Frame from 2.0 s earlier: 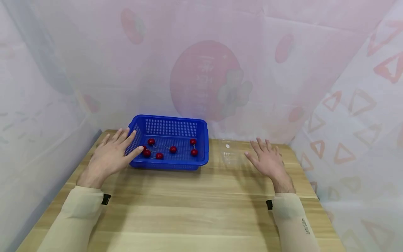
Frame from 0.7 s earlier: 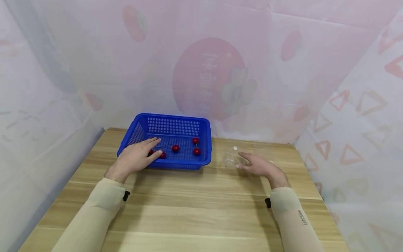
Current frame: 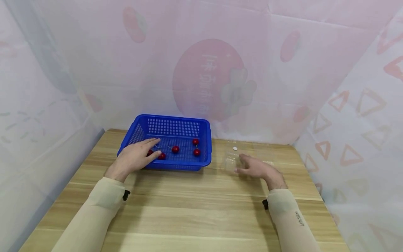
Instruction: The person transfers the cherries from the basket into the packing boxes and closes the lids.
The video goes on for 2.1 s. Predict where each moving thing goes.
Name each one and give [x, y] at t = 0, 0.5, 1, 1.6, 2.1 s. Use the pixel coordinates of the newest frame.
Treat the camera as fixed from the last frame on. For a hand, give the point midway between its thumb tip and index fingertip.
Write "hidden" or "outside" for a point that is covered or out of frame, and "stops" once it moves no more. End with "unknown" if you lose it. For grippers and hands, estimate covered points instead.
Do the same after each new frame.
left hand: [156, 146] [149, 141] [147, 151] [148, 155] [153, 150]

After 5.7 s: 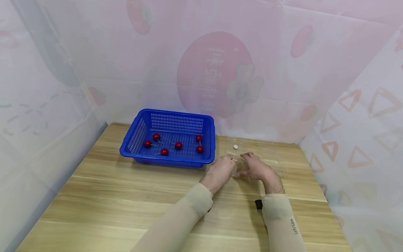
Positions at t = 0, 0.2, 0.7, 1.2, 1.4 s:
left hand: [225, 167] [225, 167] [225, 159] [209, 148] [202, 146]

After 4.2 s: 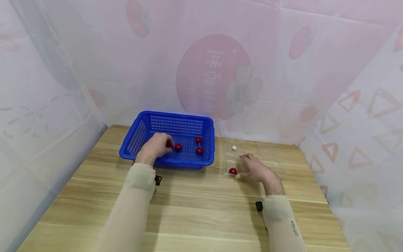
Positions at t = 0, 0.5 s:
red cherry: [169, 145] [178, 143]
left hand: [168, 147] [177, 144]

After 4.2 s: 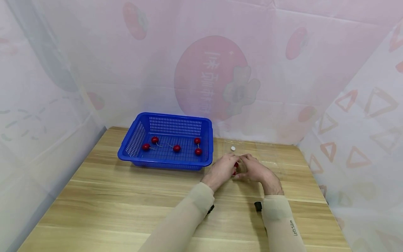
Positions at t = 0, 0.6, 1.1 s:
left hand: [233, 164] [230, 155] [216, 146]

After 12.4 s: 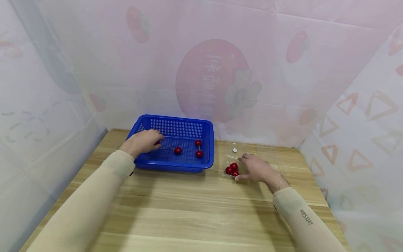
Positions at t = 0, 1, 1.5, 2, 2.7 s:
red cherry: hidden [149, 148] [151, 148] [154, 147] [167, 145]
left hand: [157, 145] [146, 151] [148, 152] [152, 151] [165, 150]

